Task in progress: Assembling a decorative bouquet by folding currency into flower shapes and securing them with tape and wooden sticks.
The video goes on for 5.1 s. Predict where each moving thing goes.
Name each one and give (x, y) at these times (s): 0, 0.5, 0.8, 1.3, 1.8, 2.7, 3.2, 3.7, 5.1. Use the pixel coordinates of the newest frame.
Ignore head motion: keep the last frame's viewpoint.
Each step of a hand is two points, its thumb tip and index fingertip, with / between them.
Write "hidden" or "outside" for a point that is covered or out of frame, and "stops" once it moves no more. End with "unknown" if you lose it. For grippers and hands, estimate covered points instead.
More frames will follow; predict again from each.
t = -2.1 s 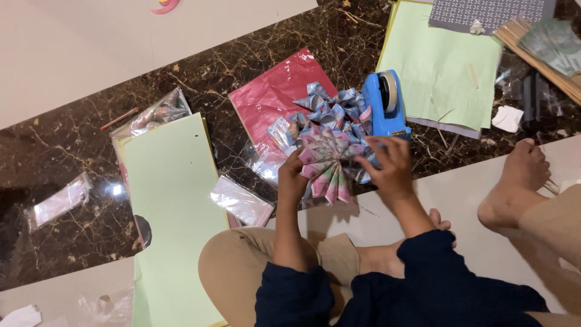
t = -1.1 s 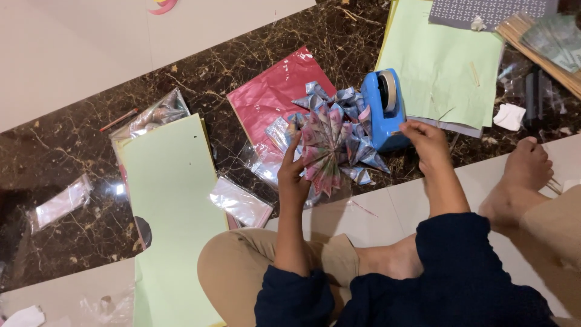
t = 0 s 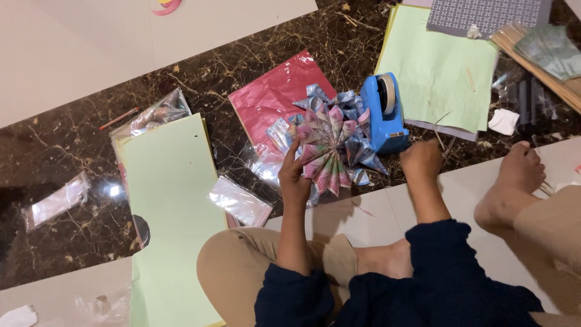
pink folded-banknote flower: (327, 148) (329, 149) (333, 150) (333, 150) (334, 152) (360, 149) (357, 151) (354, 154) (341, 146)
left hand: (320, 161)/(316, 149) (324, 162)/(321, 151) (329, 164)/(328, 153) (329, 170)/(332, 160) (326, 170)/(333, 161) (332, 163)/(336, 150) (325, 166)/(318, 156) (327, 171)/(318, 161) (309, 168)/(301, 159)
right hand: (407, 151)/(412, 157) (344, 157)/(352, 134) (341, 155)/(351, 143) (341, 158)/(351, 150) (339, 165)/(348, 162) (356, 157)/(353, 147) (376, 152)/(367, 146) (390, 140)/(374, 141) (379, 145)/(378, 146)

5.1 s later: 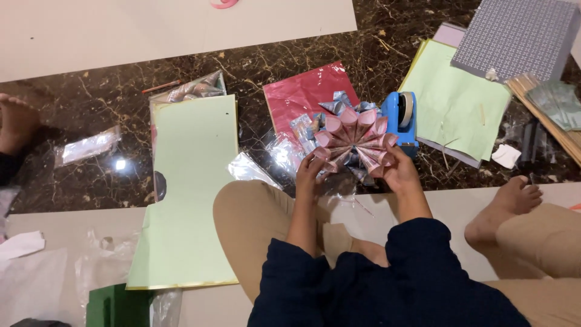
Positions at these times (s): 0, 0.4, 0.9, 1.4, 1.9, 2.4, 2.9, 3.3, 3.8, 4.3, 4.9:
pink folded-banknote flower: (355, 143) (345, 160) (347, 160) (350, 159) (349, 163) (350, 162) (349, 162) (349, 163) (344, 164) (340, 169) (343, 171)
pink banknote cone: (378, 118) (378, 118) (367, 120) (361, 180) (353, 179) (353, 178) (352, 180) (354, 184) (350, 185) (346, 193) (350, 196)
left hand: (323, 158)/(315, 151) (330, 169)/(317, 168) (341, 174)/(322, 173) (342, 173)/(323, 170) (342, 176)/(324, 174) (341, 176)/(322, 173) (331, 185)/(315, 173) (331, 185)/(327, 180) (335, 189)/(329, 186) (333, 195)/(328, 191) (337, 198)/(332, 195)
right hand: (390, 147)/(389, 147) (380, 157)/(381, 161) (375, 127)/(371, 122) (359, 181)/(368, 181) (347, 191)/(350, 183) (347, 193)/(345, 180) (352, 193)/(360, 184) (354, 187)/(373, 181) (354, 184)/(362, 177) (349, 190)/(348, 185) (355, 188)/(355, 187)

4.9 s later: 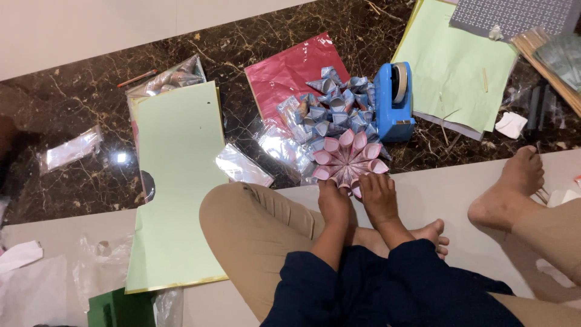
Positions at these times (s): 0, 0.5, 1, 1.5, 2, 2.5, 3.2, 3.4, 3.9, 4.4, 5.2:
left hand: (342, 189)/(337, 187) (353, 188)/(335, 180) (328, 181)/(318, 173) (330, 181)/(327, 178) (330, 181)/(327, 178) (331, 180)/(328, 177) (331, 180)/(328, 178) (332, 180)/(329, 178) stops
right hand: (361, 180)/(361, 179) (353, 186)/(354, 182) (344, 185)/(345, 179) (345, 183)/(346, 177) (364, 155)/(364, 153) (405, 113)/(409, 116) (408, 127)/(411, 130) (409, 130)/(411, 127) (411, 144)/(419, 144) (352, 161)/(354, 145) (348, 159)/(351, 150)

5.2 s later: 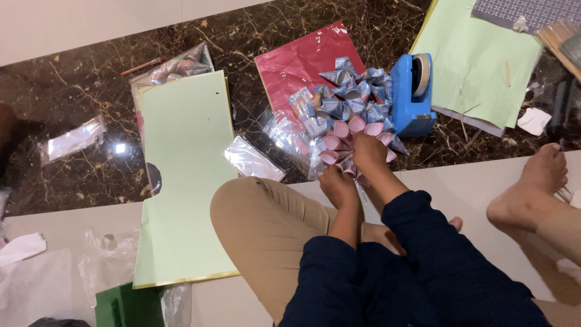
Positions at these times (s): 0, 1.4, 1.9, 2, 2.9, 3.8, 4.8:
left hand: (345, 176)/(342, 173) (344, 176)/(342, 173) (345, 175)/(342, 173) (345, 176)/(342, 173) (348, 179)/(353, 177) (344, 174)/(341, 171) (339, 171)/(337, 167)
right hand: (357, 153)/(360, 144) (370, 149)/(369, 149) (366, 166)/(367, 163) (362, 171)/(363, 164) (361, 173)/(363, 168) (426, 107)/(439, 97) (350, 154)/(351, 153)

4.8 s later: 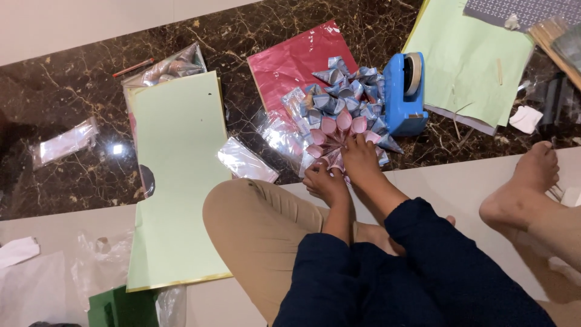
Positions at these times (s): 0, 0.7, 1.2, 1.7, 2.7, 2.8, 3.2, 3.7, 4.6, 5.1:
right hand: (343, 153)/(344, 153) (369, 135)/(367, 132) (420, 107)/(423, 110) (424, 109)/(426, 111) (377, 148)/(378, 142) (362, 154)/(363, 134) (342, 151)/(350, 142) (346, 148)/(348, 142) (357, 147)/(355, 148) (345, 173)/(340, 163)

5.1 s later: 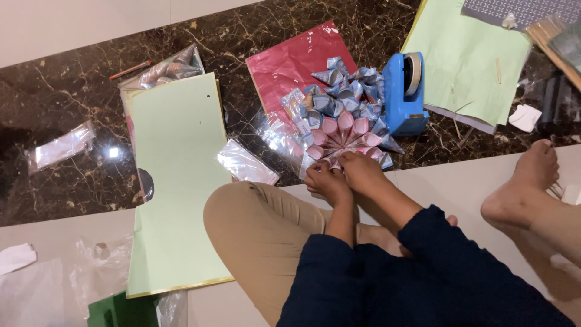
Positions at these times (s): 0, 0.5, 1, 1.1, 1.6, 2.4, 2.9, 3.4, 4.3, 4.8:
pink folded-banknote flower: (345, 145) (345, 125) (344, 130) (346, 131) (359, 164) (376, 186) (366, 183) (369, 183) (372, 182) (374, 183)
left hand: (333, 172)/(334, 167) (339, 147)/(339, 142) (359, 145)/(324, 119) (369, 152)/(328, 119) (346, 151)/(322, 110) (355, 169)/(355, 164) (348, 165)/(344, 162) (348, 172)/(346, 162) stops
right hand: (345, 173)/(340, 162) (344, 154)/(342, 128) (357, 139)/(350, 126) (363, 137)/(357, 126) (373, 157)/(367, 148) (378, 158)/(371, 155) (371, 150)/(370, 139) (412, 107)/(422, 106) (418, 127)/(421, 127) (421, 130)/(419, 130)

